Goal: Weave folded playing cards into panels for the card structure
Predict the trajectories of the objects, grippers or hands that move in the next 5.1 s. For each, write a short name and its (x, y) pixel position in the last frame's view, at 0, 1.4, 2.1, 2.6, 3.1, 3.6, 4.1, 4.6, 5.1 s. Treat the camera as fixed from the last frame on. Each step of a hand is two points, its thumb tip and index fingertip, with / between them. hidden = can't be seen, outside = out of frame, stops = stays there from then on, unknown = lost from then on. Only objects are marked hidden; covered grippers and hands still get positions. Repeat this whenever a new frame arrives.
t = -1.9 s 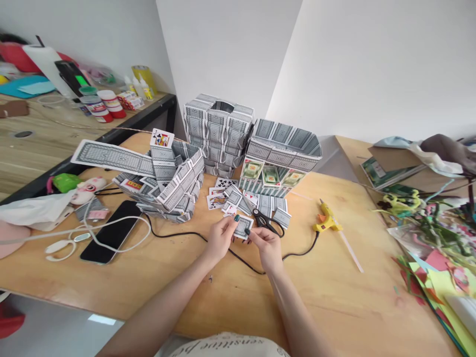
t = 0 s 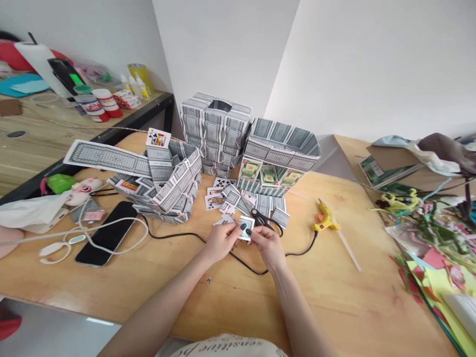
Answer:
king of spades playing card: (246, 228) (247, 226) (246, 226) (240, 230) (231, 218) (229, 215) (225, 211) (229, 215) (232, 218)
yellow hot glue gun: (325, 219) (325, 219) (325, 219) (325, 219) (316, 223) (310, 225) (292, 219) (268, 224) (266, 225)
left hand: (243, 228)/(236, 242) (242, 227)/(241, 239) (241, 230)/(244, 215) (238, 227)/(238, 224) (227, 216)/(228, 213) (222, 214)/(223, 213) (216, 210)/(218, 211) (220, 213)/(222, 213) (222, 216)/(225, 215)
right hand: (251, 232)/(251, 235) (251, 231)/(247, 230) (255, 232)/(254, 219) (262, 224)/(258, 222) unknown

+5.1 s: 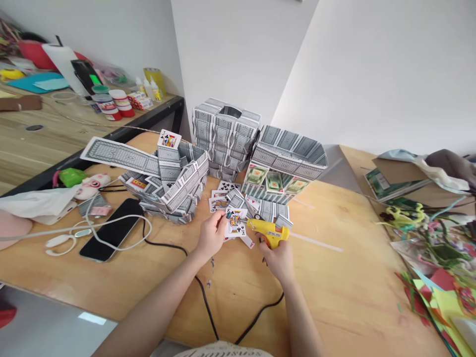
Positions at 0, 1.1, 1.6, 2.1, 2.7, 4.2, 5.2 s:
king of spades playing card: (236, 222) (233, 221) (232, 216) (231, 216) (233, 218) (240, 233) (239, 247)
yellow hot glue gun: (270, 231) (273, 230) (319, 232) (317, 235) (317, 239) stops
left hand: (227, 219)/(229, 219) (225, 217)/(227, 218) (223, 215)/(225, 216) (224, 215)/(226, 216) (226, 215)/(227, 215) (234, 225)/(237, 226) (246, 239)/(245, 234)
right hand: (261, 241)/(258, 239) (264, 240)/(259, 239) (306, 235)/(308, 239) (317, 235)/(324, 244) (244, 243)/(242, 231) (260, 234)/(260, 237) (256, 237)/(253, 241)

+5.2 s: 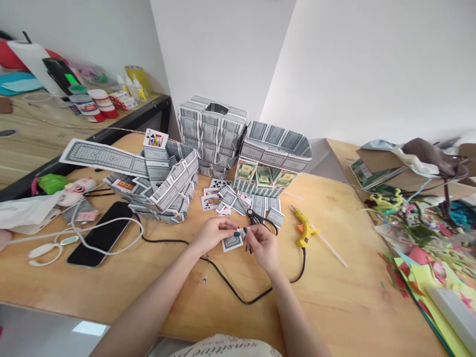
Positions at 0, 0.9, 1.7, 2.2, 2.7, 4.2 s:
king of spades playing card: (232, 242) (235, 247) (233, 229) (214, 211) (217, 208) (218, 217)
yellow hot glue gun: (306, 228) (306, 228) (306, 228) (303, 221) hidden (264, 227)
small cut card strip: (239, 231) (240, 236) (232, 211) (212, 196) (205, 200) hidden
left hand: (238, 234)/(237, 229) (240, 240)/(235, 239) (231, 222)/(224, 233) (216, 208)/(214, 208) (219, 211)/(213, 201) (218, 218)/(217, 218)
right hand: (248, 231)/(246, 235) (247, 233)/(245, 237) (257, 224)/(251, 225) (297, 227)/(310, 227) unknown

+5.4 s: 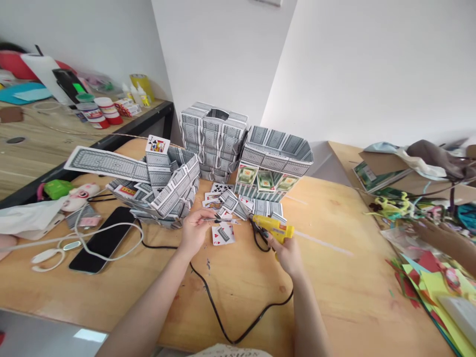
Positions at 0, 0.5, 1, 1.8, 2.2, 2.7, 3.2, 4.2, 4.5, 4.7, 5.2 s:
king of spades playing card: (224, 220) (225, 214) (223, 211) (222, 211) (219, 208) (223, 211) (225, 212) (225, 212) (227, 212) (227, 213) (227, 219)
yellow hot glue gun: (274, 227) (314, 228) (309, 224) (307, 228) stops
small cut card strip: (210, 218) (206, 210) (205, 209) (203, 210) (201, 207) (205, 209) (208, 209) (208, 210) (209, 210) (210, 211) (210, 217)
small cut card strip: (223, 234) (223, 234) (223, 234) (221, 234) (223, 229) (243, 218) (243, 217) (242, 216) (241, 217) (241, 219) (239, 221)
left hand: (215, 220)/(214, 220) (215, 215)/(211, 212) (216, 216)/(211, 209) (215, 215)/(207, 208) (213, 213)/(206, 206) (216, 215)/(211, 208) (218, 216)/(213, 211) (218, 217)/(214, 211) (219, 217)/(215, 212) (220, 218)/(216, 213) (220, 221)/(218, 216)
right hand: (268, 234)/(269, 236) (310, 231)/(309, 227) (301, 227)/(296, 241) (232, 232)/(229, 231) (228, 228)/(230, 229) (249, 220)/(248, 214) (248, 220)/(250, 220) (248, 222)/(246, 223) (247, 222)/(243, 220) (246, 222)/(242, 221) (249, 224)/(242, 225)

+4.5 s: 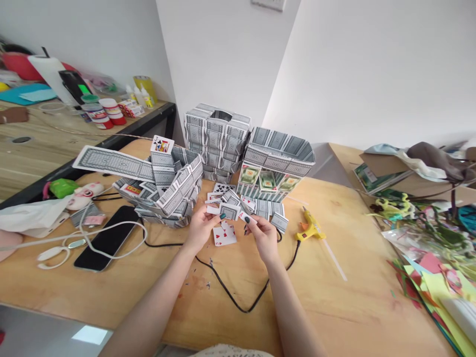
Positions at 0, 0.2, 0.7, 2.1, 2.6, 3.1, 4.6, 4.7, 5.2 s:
king of spades playing card: (230, 211) (230, 212) (230, 219) (229, 219) (230, 215) (231, 215) (244, 219) (242, 222) (243, 225)
small cut card strip: (213, 209) (213, 210) (213, 217) hidden (215, 209) (221, 203) (257, 213) (256, 218) (258, 223)
small cut card strip: (245, 216) (244, 218) (242, 219) (239, 223) (238, 228) (235, 229) (229, 220) stops
left hand: (222, 216)/(218, 211) (223, 217)/(219, 212) (224, 220)/(222, 216) (222, 220)/(219, 217) (225, 216)/(222, 216) (231, 220)/(228, 222) (232, 224)/(233, 223) (231, 223)/(231, 226) (230, 223)/(229, 231)
right hand: (250, 221)/(246, 219) (249, 221)/(245, 220) (252, 224)/(245, 224) (247, 229)/(238, 227) (237, 229)/(236, 237) (236, 231)/(235, 240) (242, 226)/(240, 224) stops

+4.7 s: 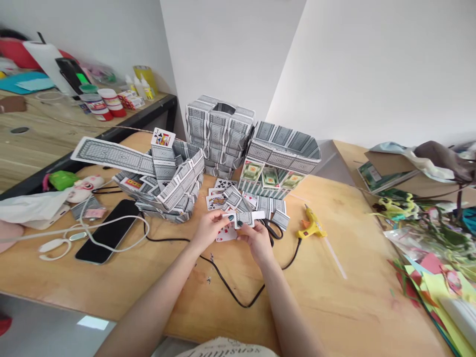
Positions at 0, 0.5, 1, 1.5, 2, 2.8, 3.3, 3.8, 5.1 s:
king of spades playing card: (244, 218) (244, 222) (242, 223) (240, 223) (242, 226) (246, 234) (246, 233) (244, 230) (248, 226)
small cut card strip: (229, 215) (229, 216) (228, 211) (227, 210) (228, 220) hidden hidden hidden (236, 230)
left hand: (233, 219)/(233, 222) (232, 219)/(230, 228) (232, 217)/(231, 222) (230, 216)/(228, 226) (234, 222)/(236, 225) (243, 228)/(232, 239) (243, 228)/(235, 242) (241, 227)/(231, 239) (237, 209)/(239, 221)
right hand: (243, 224)/(241, 223) (243, 222)/(244, 223) (241, 223)/(239, 223) (239, 224)/(238, 227) (238, 226)/(240, 227) (248, 224)/(248, 224) (247, 222)/(247, 225) (243, 219)/(243, 225) (250, 216)/(249, 220)

